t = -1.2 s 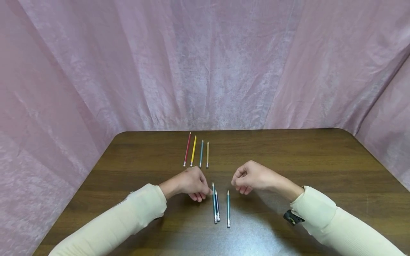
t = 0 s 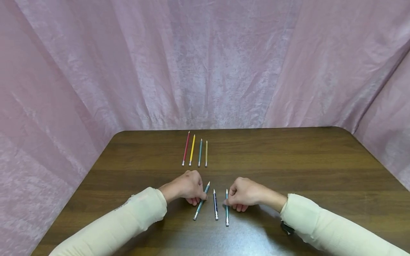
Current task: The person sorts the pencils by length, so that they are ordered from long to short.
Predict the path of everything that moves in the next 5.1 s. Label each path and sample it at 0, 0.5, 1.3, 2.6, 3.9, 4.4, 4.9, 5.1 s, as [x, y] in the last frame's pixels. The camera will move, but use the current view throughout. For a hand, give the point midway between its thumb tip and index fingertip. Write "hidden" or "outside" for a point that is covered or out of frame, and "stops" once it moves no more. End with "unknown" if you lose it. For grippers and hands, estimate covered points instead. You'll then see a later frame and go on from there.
longer teal pencil: [202, 201] [202, 196] [208, 181] [217, 158] [215, 153] stops
shorter teal pencil: [227, 208] [228, 207] [234, 184] [237, 170] [241, 171] stops
left hand: [202, 199] [201, 194] [207, 179] [216, 156] [214, 152] stops
right hand: [226, 205] [226, 203] [232, 183] [233, 170] [238, 170] stops

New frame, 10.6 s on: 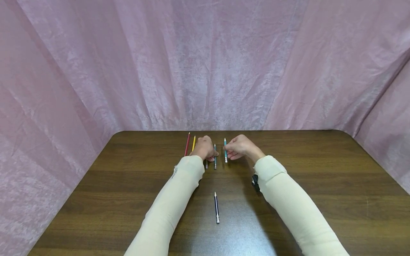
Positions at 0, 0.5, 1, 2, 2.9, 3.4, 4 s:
left hand: [214, 154] [214, 154] [214, 153] [214, 154] [214, 153] [205, 154] [176, 169]
right hand: [224, 149] [222, 150] [222, 152] [221, 155] [221, 157] [220, 174] [216, 202]

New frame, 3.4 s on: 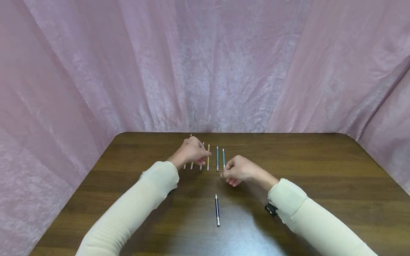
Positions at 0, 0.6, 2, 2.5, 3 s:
dark blue pencil: [217, 210] [217, 210] [230, 193] [240, 185] [244, 177]
left hand: [207, 156] [178, 170] [175, 171] [177, 169] [180, 168]
right hand: [222, 177] [217, 205] [228, 192] [237, 184] [242, 177]

